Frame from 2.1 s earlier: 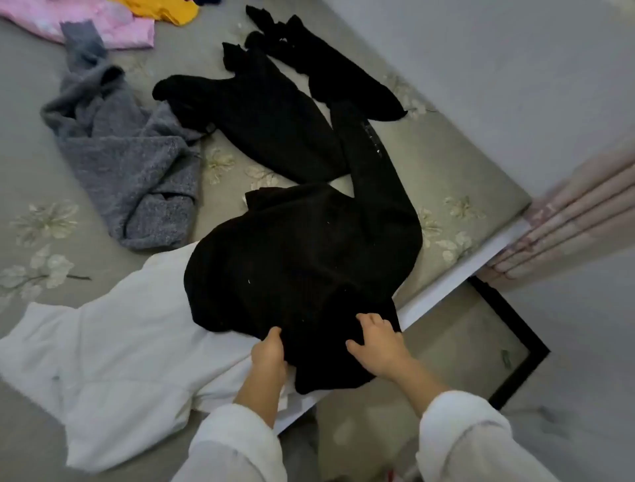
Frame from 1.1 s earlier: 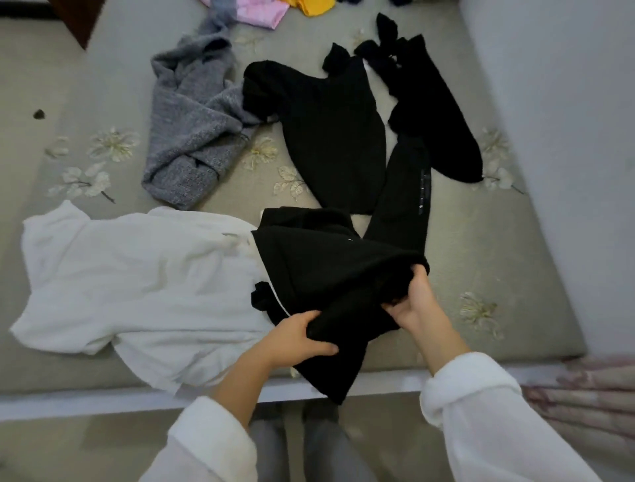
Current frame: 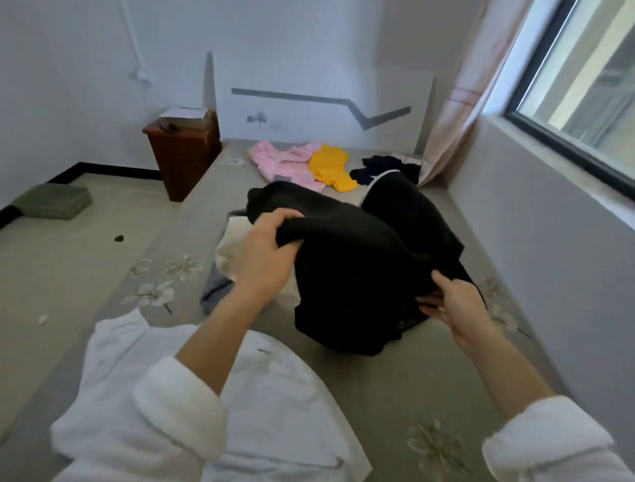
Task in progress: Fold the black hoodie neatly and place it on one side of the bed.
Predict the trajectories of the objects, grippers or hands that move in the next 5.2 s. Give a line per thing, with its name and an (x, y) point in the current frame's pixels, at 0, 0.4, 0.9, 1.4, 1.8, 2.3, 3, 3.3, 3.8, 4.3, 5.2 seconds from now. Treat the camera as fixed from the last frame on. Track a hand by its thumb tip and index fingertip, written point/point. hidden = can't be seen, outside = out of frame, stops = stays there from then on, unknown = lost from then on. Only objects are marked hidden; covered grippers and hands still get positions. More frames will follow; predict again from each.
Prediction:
black hoodie with cream hood: (352, 263) (354, 360) (358, 370) (379, 381) (362, 373) (376, 393) (392, 349) (395, 317) (431, 227) (379, 383) (366, 393)
left hand: (297, 237)/(304, 217) (363, 426)/(373, 417) (310, 393)/(292, 398) (325, 382)/(324, 381) (338, 400)/(346, 405) (369, 433)/(361, 444) (330, 291)/(331, 291) (325, 212)/(325, 216) (358, 143)/(358, 135) (345, 446)/(345, 431) (331, 324)/(317, 312)
right hand: (430, 272)/(422, 278) (402, 371)/(395, 372) (389, 415)/(385, 416) (501, 461)/(511, 474) (365, 418)/(373, 405) (459, 432)/(436, 394) (537, 415)/(525, 412) (554, 310)/(549, 318) (594, 187)/(588, 166) (521, 437)/(506, 418) (415, 355)/(420, 341)

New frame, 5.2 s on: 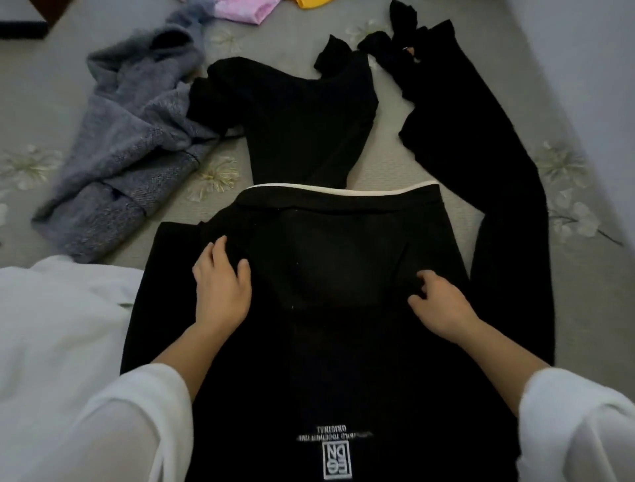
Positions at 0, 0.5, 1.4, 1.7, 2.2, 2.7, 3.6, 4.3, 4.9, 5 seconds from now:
black hoodie with cream hood: (332, 338) (319, 331) (334, 333) (334, 333) (333, 321) (333, 320) (331, 342) (338, 312) (320, 311) (317, 313)
left hand: (242, 258)/(218, 236) (233, 210)/(230, 212) (313, 283)/(305, 251) (333, 442)/(329, 393) outside outside outside (347, 466)/(365, 410) (397, 376)/(363, 321) (398, 375)/(364, 319)
right hand: (407, 295)/(420, 268) (433, 226)/(442, 221) (383, 286)/(392, 253) (405, 425)/(409, 374) outside outside outside (394, 422)/(380, 381) (527, 313)/(531, 314) (486, 294)/(514, 289)

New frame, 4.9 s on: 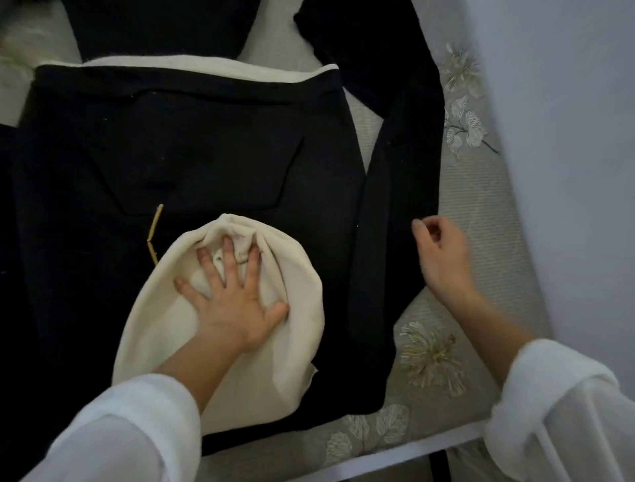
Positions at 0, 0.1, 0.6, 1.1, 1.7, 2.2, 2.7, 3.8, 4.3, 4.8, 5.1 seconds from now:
black hoodie with cream hood: (218, 244) (216, 246) (222, 244) (231, 248) (219, 255) (212, 255) (212, 245) (210, 260) (206, 263) (179, 260) (184, 260)
left hand: (288, 297)/(249, 243) (289, 295)/(250, 242) (293, 289)/(252, 241) (339, 323)/(323, 284) (167, 301)/(207, 292) (215, 215)/(226, 163) (141, 117)/(137, 111) outside outside outside outside
right hand: (413, 218)/(418, 220) (377, 202)/(405, 198) (498, 305)/(493, 301) (507, 268)/(492, 258) (227, 273)/(226, 256) (250, 299)/(270, 228) (240, 265)/(250, 218) (183, 258)/(197, 217) (108, 346)/(103, 291) (107, 352)/(87, 296) (87, 363)/(43, 320)

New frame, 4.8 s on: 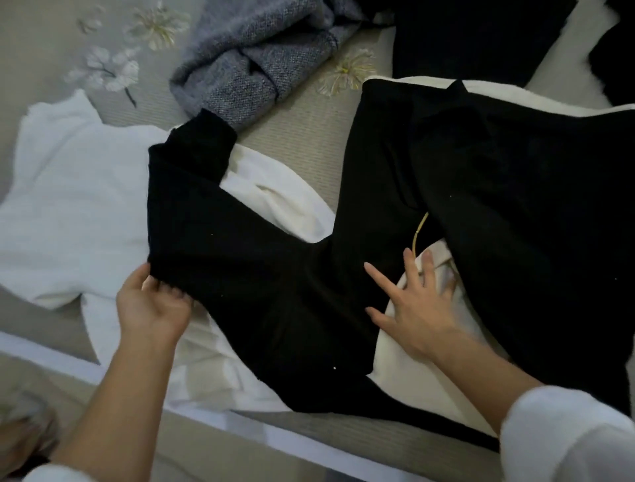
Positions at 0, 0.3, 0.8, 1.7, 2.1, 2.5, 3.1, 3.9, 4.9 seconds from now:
black hoodie with cream hood: (446, 253) (452, 256) (492, 262) (486, 262) (488, 262) (481, 269) (481, 264) outside (530, 334)
left hand: (166, 255)/(171, 245) (171, 208)/(166, 207) (421, 247)/(421, 209) (494, 330)/(478, 278) (435, 325)/(395, 274) (432, 325)/(401, 272) (385, 381)/(417, 342) outside (415, 233)/(415, 244)
right hand: (366, 305)/(371, 257) (352, 308)/(340, 264) (495, 248)/(487, 243) (573, 236)/outside (476, 283)/(502, 229) (493, 303)/(509, 246) (516, 437)/(508, 378) outside outside

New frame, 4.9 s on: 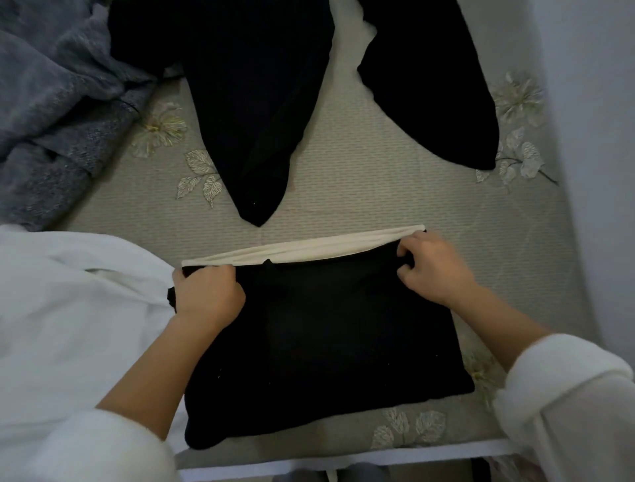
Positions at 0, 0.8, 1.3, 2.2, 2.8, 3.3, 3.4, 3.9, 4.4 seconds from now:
black hoodie with cream hood: (322, 333) (317, 318) (317, 318) (323, 336) (472, 388) (572, 315) (569, 306) (547, 302) (547, 302)
left hand: (222, 281)/(224, 290) (298, 304)/(282, 273) (300, 299)/(283, 270) (224, 347)/(207, 347) (380, 316)/(376, 287) (582, 211)/(597, 184) (578, 203)/(594, 172) (543, 359)/(546, 307) (538, 359)/(539, 306)
right hand: (401, 265)/(399, 251) (349, 291)/(355, 254) (346, 289)/(351, 253) (403, 325)/(417, 316) (569, 438)/(579, 441) (608, 421)/(611, 415) (596, 416)/(597, 412) (566, 369)/(611, 365) (556, 365)/(601, 364)

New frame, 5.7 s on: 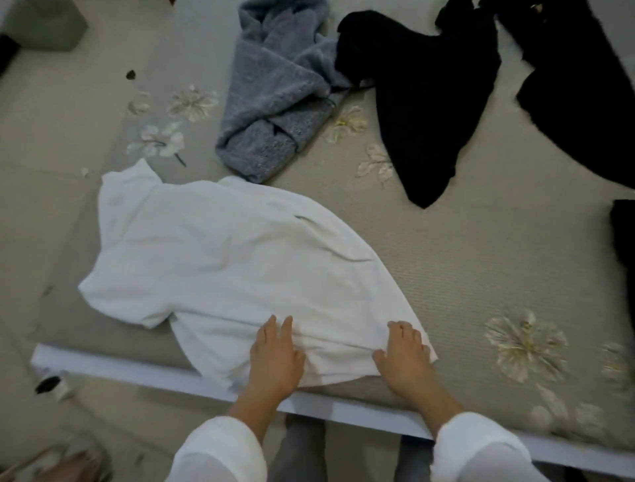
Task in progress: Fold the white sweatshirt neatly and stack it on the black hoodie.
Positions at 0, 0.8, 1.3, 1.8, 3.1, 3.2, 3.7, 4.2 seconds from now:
white sweatshirt: (253, 278) (277, 282) (286, 288) (309, 290) (302, 303) (305, 300) (311, 294) (296, 288)
left hand: (297, 345)/(286, 311) (203, 344)/(206, 336) (183, 335)/(189, 345) (221, 283)/(217, 275) (165, 344)/(152, 353) (173, 361)/(148, 364) (187, 384)/(172, 387) (43, 277)/(101, 292)
right hand: (376, 345)/(387, 320) (330, 268)/(330, 287) (276, 300)/(275, 298) (374, 292)/(369, 297) (229, 254)/(223, 251) (194, 261)/(209, 254) (242, 244)/(251, 240) (393, 101)/(384, 120)

